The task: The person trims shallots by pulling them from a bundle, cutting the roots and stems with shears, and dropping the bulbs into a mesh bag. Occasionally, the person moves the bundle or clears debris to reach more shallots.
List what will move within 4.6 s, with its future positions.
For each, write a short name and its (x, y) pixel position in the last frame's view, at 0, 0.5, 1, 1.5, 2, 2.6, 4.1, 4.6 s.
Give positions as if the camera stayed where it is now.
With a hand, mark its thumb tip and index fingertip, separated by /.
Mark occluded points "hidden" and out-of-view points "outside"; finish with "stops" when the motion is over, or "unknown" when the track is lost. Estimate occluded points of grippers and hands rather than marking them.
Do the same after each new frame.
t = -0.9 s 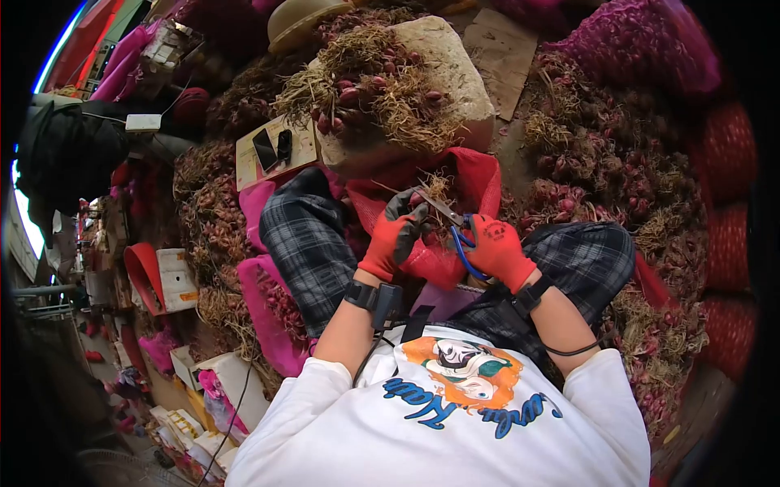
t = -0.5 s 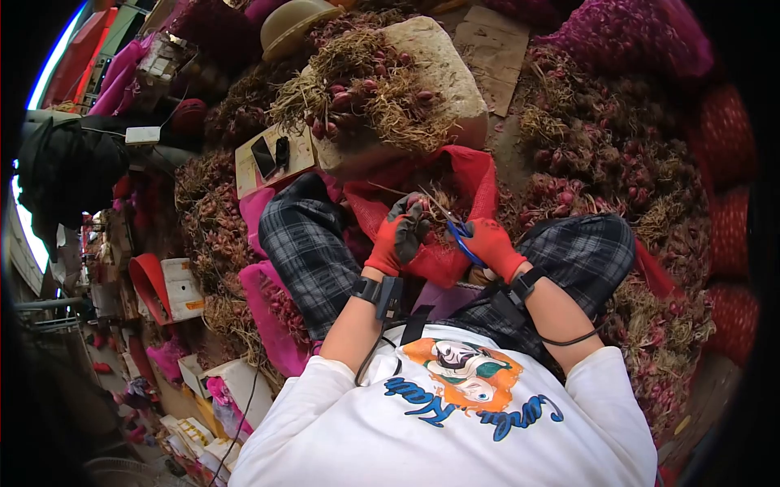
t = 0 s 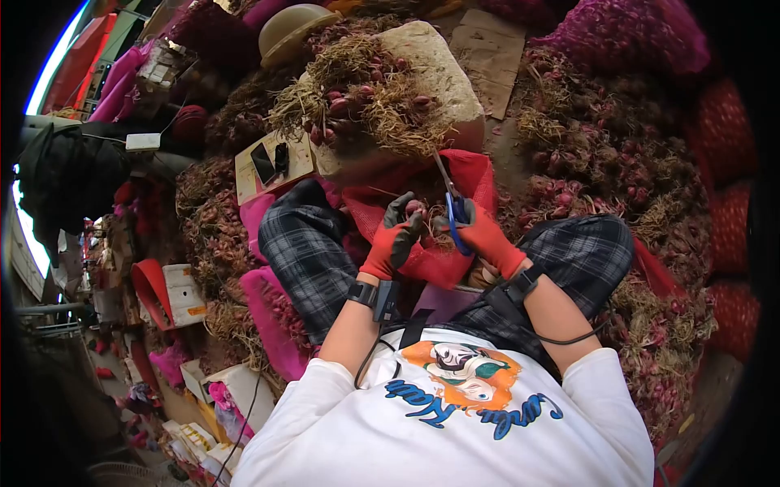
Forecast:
blue-handled shears: (452, 198) (446, 188) (456, 187) (456, 193) (440, 225) (441, 229) (450, 226) (444, 228)
red shallot: (414, 208) (394, 207) (420, 213) (413, 211) (391, 199) (393, 197) (391, 199) (400, 201)
left hand: (416, 215)/(414, 196) (386, 204)/(399, 194) (425, 222)/(424, 200) (416, 208)/(418, 201) (383, 196)/(381, 186) (386, 195)/(383, 185) (383, 200)/(379, 186) (394, 199)/(389, 185)
right hand: (443, 220)/(449, 213) (445, 207)/(451, 195) (444, 218)/(442, 196) (446, 210)/(448, 197) (443, 249)/(461, 233) (446, 245)/(449, 248) (453, 242)/(461, 241) (451, 247)/(464, 239)

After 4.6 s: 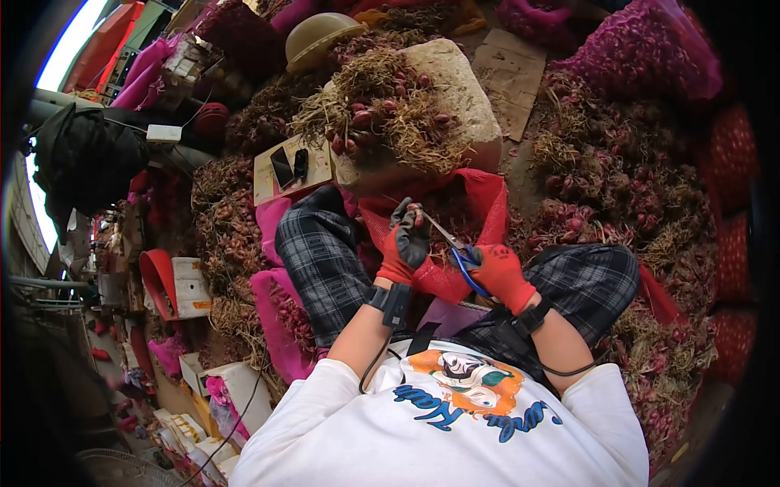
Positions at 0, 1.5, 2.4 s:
blue-handled shears: (456, 245) (474, 212) (461, 219)
red shallot: (416, 215) (444, 234) (443, 235)
left hand: (410, 214)/(406, 199) (441, 246)/(447, 231) (443, 235)/(448, 225)
right hand: (461, 264)/(475, 257) (466, 232)/(464, 223) (459, 242)/(457, 234)

